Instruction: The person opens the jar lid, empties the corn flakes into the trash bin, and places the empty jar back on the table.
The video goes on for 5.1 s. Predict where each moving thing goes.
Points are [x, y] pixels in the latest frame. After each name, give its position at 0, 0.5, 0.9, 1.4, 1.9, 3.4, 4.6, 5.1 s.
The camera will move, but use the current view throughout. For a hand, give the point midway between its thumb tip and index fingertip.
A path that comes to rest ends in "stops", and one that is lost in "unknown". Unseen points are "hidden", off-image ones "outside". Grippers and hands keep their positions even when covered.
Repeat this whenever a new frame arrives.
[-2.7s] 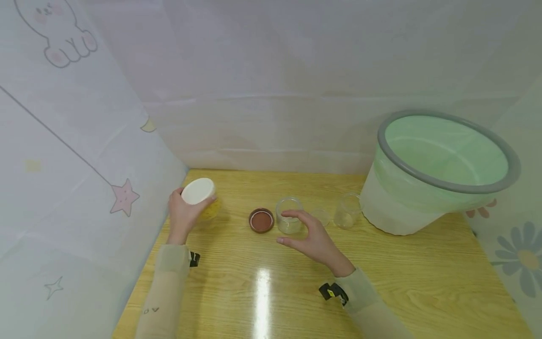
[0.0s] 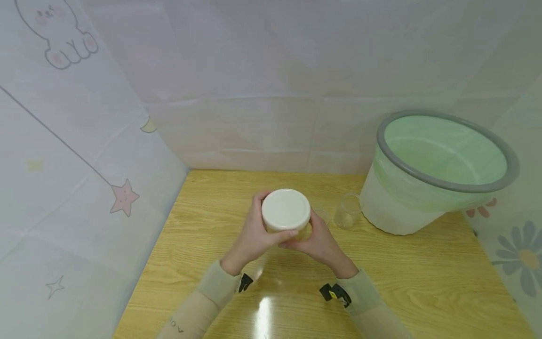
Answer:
clear plastic jar of corn flakes: [292, 233] [299, 240] [299, 248] [300, 246] [301, 245] [296, 230] [307, 228] [301, 237]
white round jar lid: [286, 209] [290, 216] [290, 223] [289, 222] [288, 222] [292, 211] [304, 205] [293, 213]
left hand: [291, 213] [295, 221] [299, 226] [301, 224] [301, 224] [304, 210] [295, 209] [300, 214]
right hand: [291, 223] [295, 229] [293, 238] [290, 238] [289, 237] [296, 219] [307, 214] [299, 222]

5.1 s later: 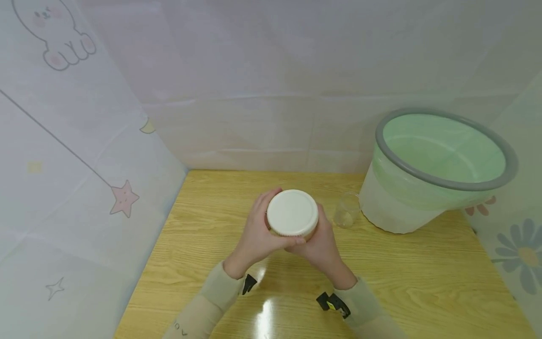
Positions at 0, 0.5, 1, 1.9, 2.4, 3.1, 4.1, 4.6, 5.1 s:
clear plastic jar of corn flakes: [301, 236] [301, 234] [310, 225] [302, 238] [302, 237] [311, 230] [306, 237] [300, 246] [304, 240]
white round jar lid: [292, 213] [299, 209] [309, 201] [294, 213] [296, 213] [309, 205] [300, 212] [293, 221] [302, 214]
right hand: [298, 222] [302, 218] [312, 212] [300, 223] [301, 221] [312, 214] [305, 221] [299, 229] [304, 223]

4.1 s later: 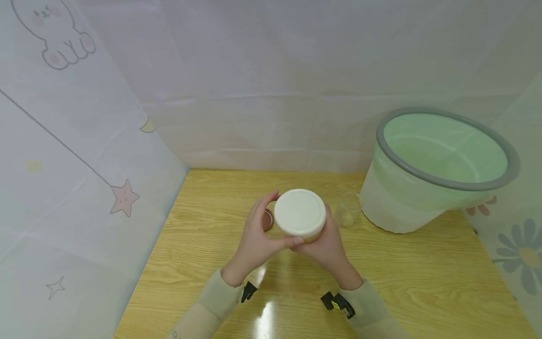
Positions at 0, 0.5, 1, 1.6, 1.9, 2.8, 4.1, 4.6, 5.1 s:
white round jar lid: [300, 212] [293, 220] [302, 214] [301, 214] [294, 219] [301, 214] [294, 221] [308, 209] [306, 211]
left hand: [295, 216] [300, 223] [299, 224] [295, 219] [298, 222] [297, 221] [301, 225] [297, 224] [295, 220]

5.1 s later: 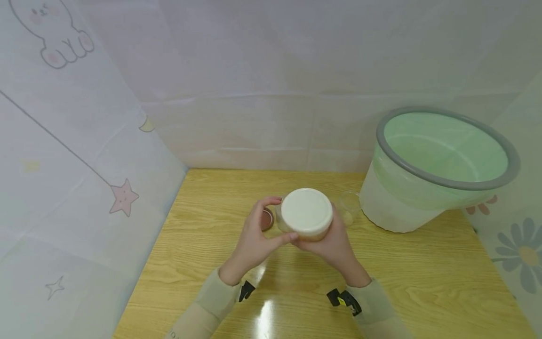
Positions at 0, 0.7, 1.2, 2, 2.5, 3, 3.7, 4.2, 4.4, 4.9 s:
clear plastic jar of corn flakes: [309, 236] [303, 245] [306, 242] [309, 238] [304, 245] [304, 244] [309, 241] [308, 246] stops
white round jar lid: [307, 211] [293, 220] [300, 216] [306, 212] [293, 222] [298, 219] [302, 217] [292, 227] stops
left hand: [295, 220] [300, 224] [300, 222] [295, 220] [301, 225] [300, 226] [298, 222] [305, 227] stops
right hand: [309, 220] [298, 229] [305, 225] [308, 221] [299, 230] [302, 229] [306, 226] [297, 236] stops

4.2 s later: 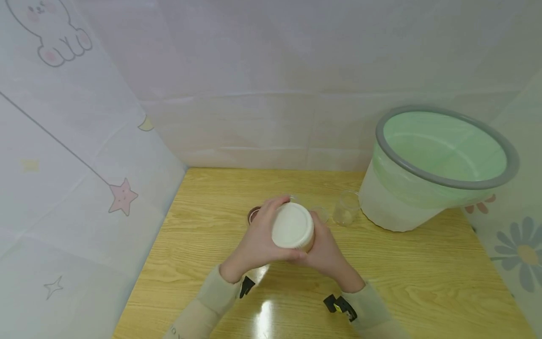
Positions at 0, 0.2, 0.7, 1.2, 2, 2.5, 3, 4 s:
clear plastic jar of corn flakes: [307, 246] [307, 246] [306, 246] [310, 236] [305, 228] [307, 224] [313, 222] [349, 209]
white round jar lid: [290, 226] [292, 227] [293, 225] [288, 220] [276, 214] [272, 211] [268, 213] [262, 219]
left hand: [304, 226] [306, 229] [303, 230] [297, 224] [287, 214] [282, 213] [280, 215] [273, 220]
right hand: [296, 235] [295, 236] [299, 234] [299, 233] [303, 230] [307, 227] [315, 225] [348, 212]

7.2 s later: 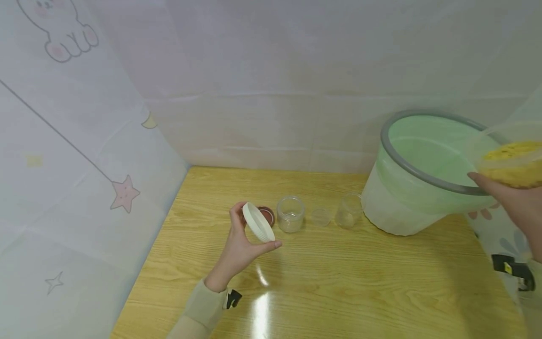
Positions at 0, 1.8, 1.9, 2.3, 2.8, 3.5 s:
clear plastic jar of corn flakes: [511, 158] hidden [503, 159] [498, 159] [496, 158] [494, 158]

